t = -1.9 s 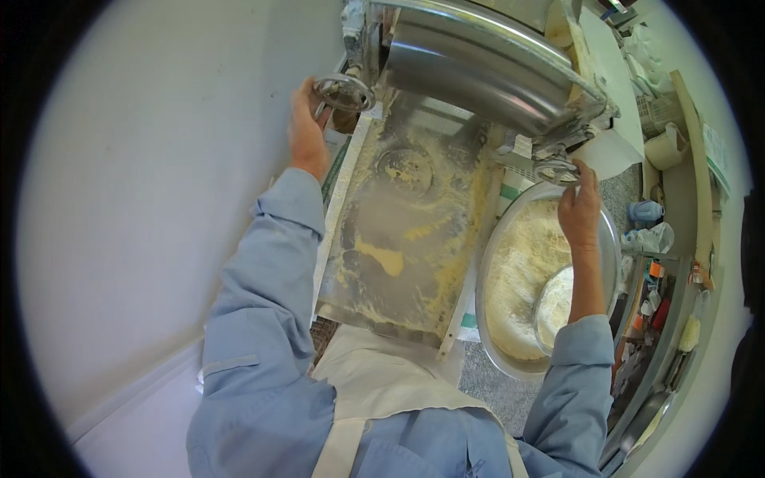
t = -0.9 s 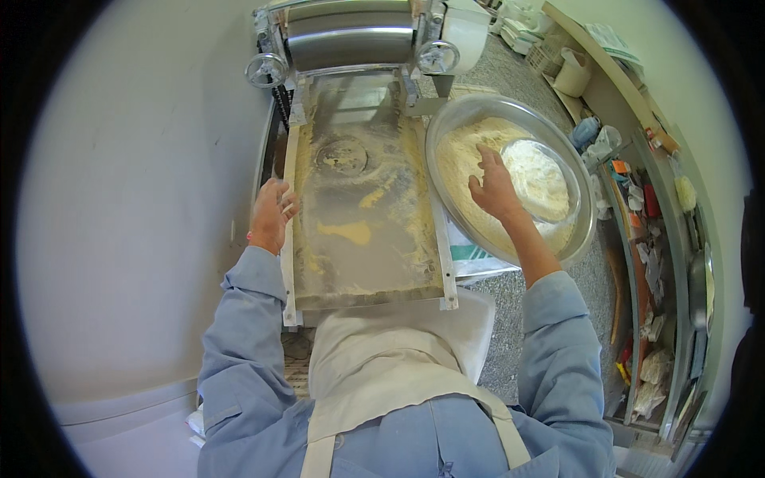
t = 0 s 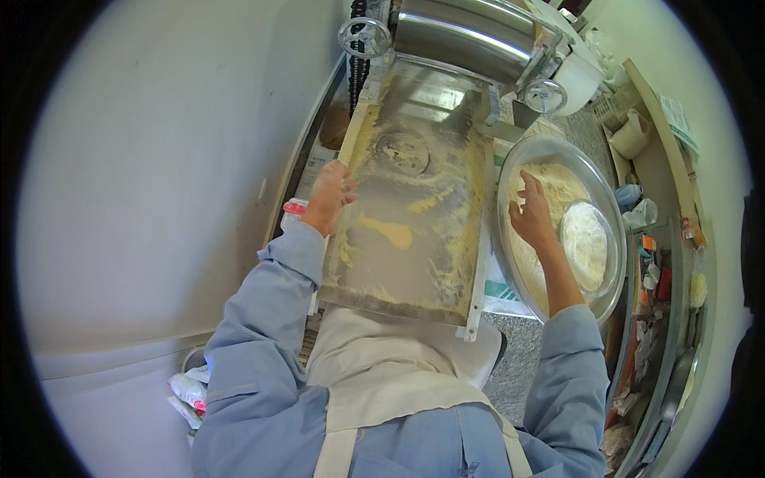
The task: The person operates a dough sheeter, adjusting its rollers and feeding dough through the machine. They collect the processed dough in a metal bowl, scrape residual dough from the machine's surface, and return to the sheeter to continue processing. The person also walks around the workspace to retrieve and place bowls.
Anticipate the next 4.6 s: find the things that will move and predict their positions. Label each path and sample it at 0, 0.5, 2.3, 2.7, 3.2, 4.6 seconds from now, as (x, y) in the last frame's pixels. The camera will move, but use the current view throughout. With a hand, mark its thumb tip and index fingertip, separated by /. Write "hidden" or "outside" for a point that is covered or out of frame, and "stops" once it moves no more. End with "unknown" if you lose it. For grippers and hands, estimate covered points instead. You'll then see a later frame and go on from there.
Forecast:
left hand: (342, 162)/(341, 162) (336, 86)/(329, 95) (379, 52)/(341, 19) (393, 43)/(336, 42) (386, 47)/(336, 38) (388, 64)/(332, 49)
right hand: (514, 204)/(522, 171) (548, 135)/(546, 100) (515, 93)/(560, 91) (523, 110)/(546, 83) (523, 113)/(546, 85) (523, 108)/(555, 82)

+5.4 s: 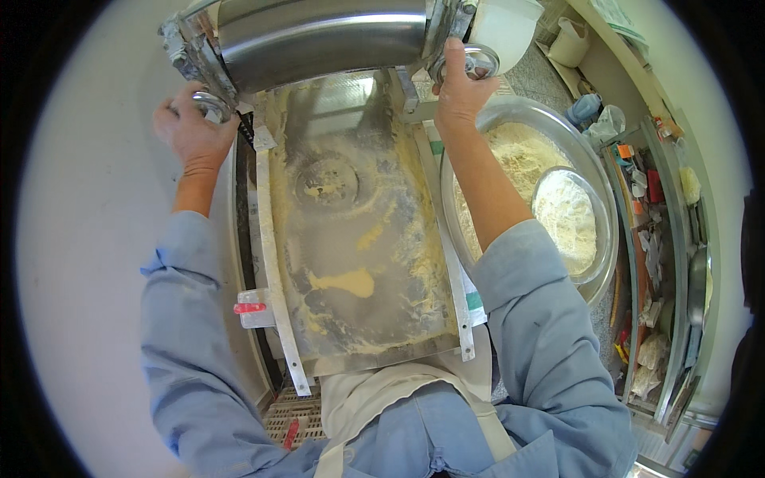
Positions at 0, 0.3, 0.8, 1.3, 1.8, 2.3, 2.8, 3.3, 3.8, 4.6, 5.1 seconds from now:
chrome adjustment handwheel: (210, 105) (199, 114) (211, 107) (210, 106) (192, 104) (196, 103) (210, 108) (198, 114) (205, 99) (205, 99) (207, 111)
chrome adjustment handwheel: (469, 63) (452, 67) (469, 59) (467, 57) (453, 63) (453, 65) (471, 59) (463, 63) (464, 56) (463, 54) (474, 64)
left hand: (225, 98)/(181, 83) (225, 79)/(175, 101) (224, 99)/(184, 79) (226, 117)/(196, 86) (225, 88)/(169, 100) (244, 86)/(181, 101) (227, 114)/(207, 78) (248, 111)/(181, 113) (236, 105)/(186, 89) (236, 99)/(185, 78) (229, 127)/(188, 113)
right hand: (448, 46)/(474, 63) (445, 81)/(443, 41) (429, 56)/(484, 42) (422, 53)/(486, 49) (433, 77)/(467, 35) (449, 84)/(451, 39) (442, 39)/(490, 50) (441, 82)/(480, 41) (430, 64)/(488, 38) (425, 63)/(491, 41) (469, 98)/(497, 61)

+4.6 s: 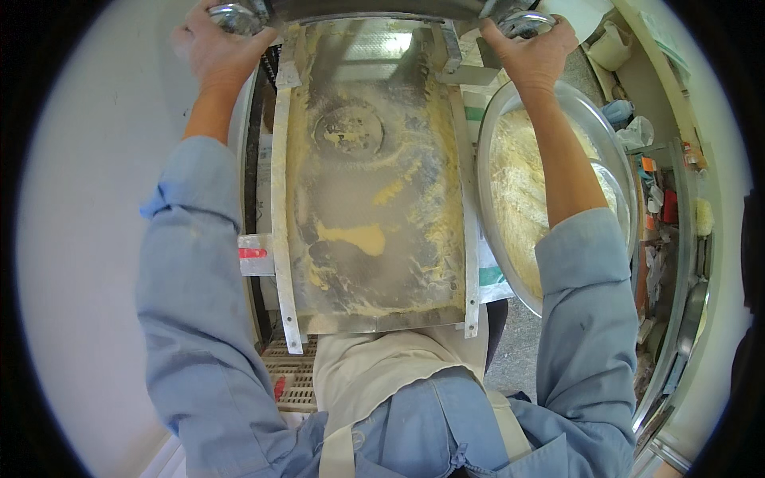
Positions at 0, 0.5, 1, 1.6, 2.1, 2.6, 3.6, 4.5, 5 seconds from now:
chrome adjustment handwheel: (526, 25) (541, 36) (541, 33) (541, 33) (541, 33) (541, 33) hidden hidden hidden
left hand: (268, 25)/outside (255, 55)/(210, 37) (363, 121)/(288, 106) (559, 135)/(545, 143) (601, 124)/(591, 109) (632, 81)/(630, 68) outside outside outside
right hand: (482, 25)/(554, 21) (527, 68)/(560, 40) (645, 309)/(655, 302) (674, 314)/(675, 319) (646, 279)/(646, 281) (651, 183)/(650, 187) (625, 59)/(625, 62) outside (616, 5)/(617, 5)

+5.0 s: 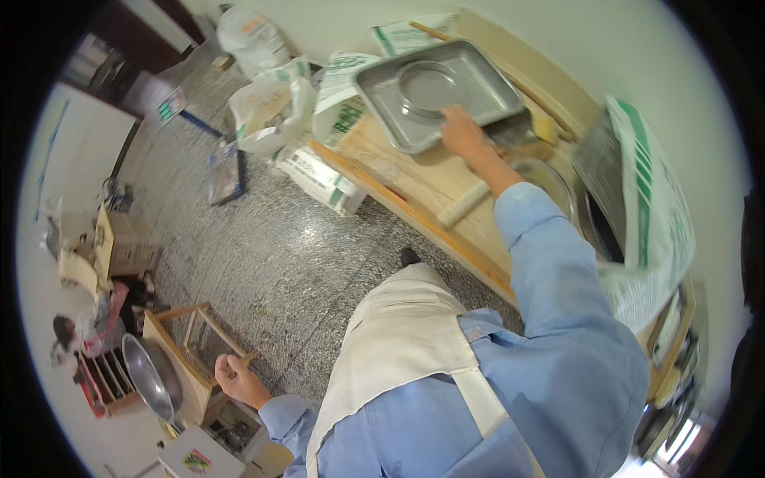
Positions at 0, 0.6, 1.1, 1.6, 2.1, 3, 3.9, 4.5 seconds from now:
round metal sieve: (430, 87) (445, 93) (579, 209) (548, 202) (534, 214) (368, 116) (112, 250) (94, 297)
steel bowl with yellow flour: (544, 191) (544, 191) (544, 191) (544, 191) (540, 218) (394, 111) (124, 244) (102, 296)
left hand: (229, 359)/(225, 357) (220, 286)/(216, 284) (229, 242)/(224, 241) (222, 244)/(217, 240) (246, 234)/(242, 230) (216, 271)/(211, 268) (124, 264)/(137, 268) (124, 306)/(127, 305)
right hand: (445, 124)/(445, 114) (462, 129)/(458, 122) (561, 229)/(567, 224) (533, 244)/(532, 246) (558, 258)/(580, 262) (438, 154)/(435, 149) (144, 211)/(146, 213) (107, 259)/(114, 259)

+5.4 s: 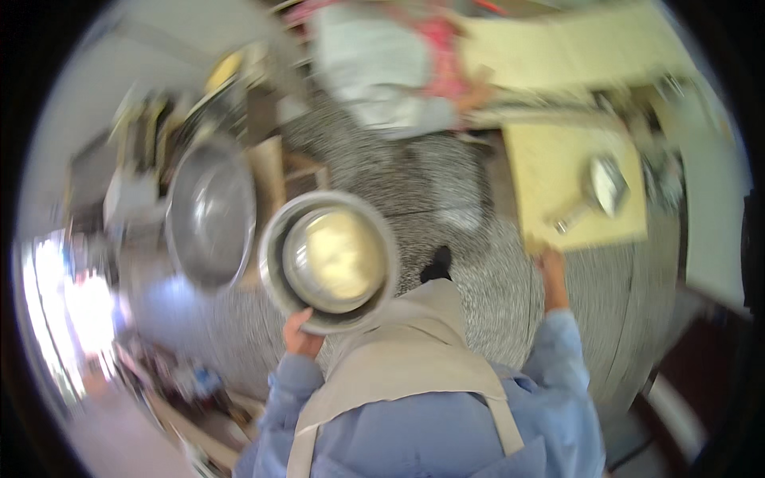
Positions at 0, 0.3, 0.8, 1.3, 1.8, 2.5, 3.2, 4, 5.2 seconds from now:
round metal sieve: (335, 258) (318, 280) (252, 354) (235, 396) (236, 390) (244, 398) (240, 425) (317, 467) outside
steel bowl with yellow flour: (329, 263) (320, 284) (255, 354) (238, 395) (240, 387) (246, 396) (241, 424) (318, 466) (316, 477)
large metal scoop: (340, 469) (340, 469) (340, 469) (340, 469) (340, 469) (340, 469) (340, 469) (340, 469) (274, 446)
left hand: (304, 313)/(311, 296) (305, 339)/(314, 320) (275, 390)/(270, 373) (266, 420)/(263, 411) (268, 408)/(267, 405) (273, 414)/(269, 407) (264, 436)/(263, 432) (325, 468)/(328, 464) outside
right hand: (541, 246)/(537, 249) (485, 264)/(482, 265) (386, 254)/(391, 257) (310, 290)/(315, 286) (288, 290)/(292, 288) (271, 324)/(275, 321) (240, 367)/(243, 366) (275, 448)/(276, 446) (253, 422)/(254, 419)

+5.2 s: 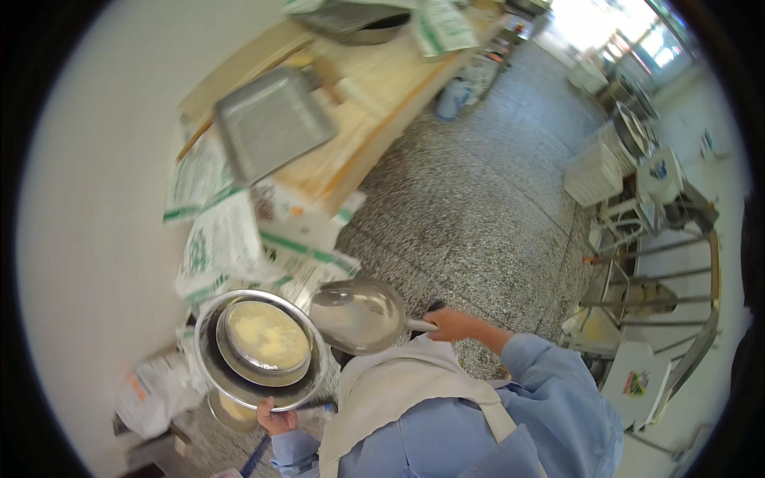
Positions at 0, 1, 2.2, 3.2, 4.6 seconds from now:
round metal sieve: (264, 341) (511, 109) (564, 57) (605, 74) (648, 101)
steel bowl with yellow flour: (259, 350) (508, 109) (562, 56) (604, 72) (647, 101)
large metal scoop: (359, 317) (592, 167) (634, 126) (633, 131) (672, 151)
left hand: (267, 401)/(261, 380) (496, 119)/(494, 116) (557, 53)/(556, 54) (597, 64)/(598, 68) (646, 96)/(643, 98)
right hand: (428, 337)/(427, 327) (576, 212)/(576, 214) (618, 136)/(618, 138) (619, 134)/(620, 140) (674, 169)/(671, 171)

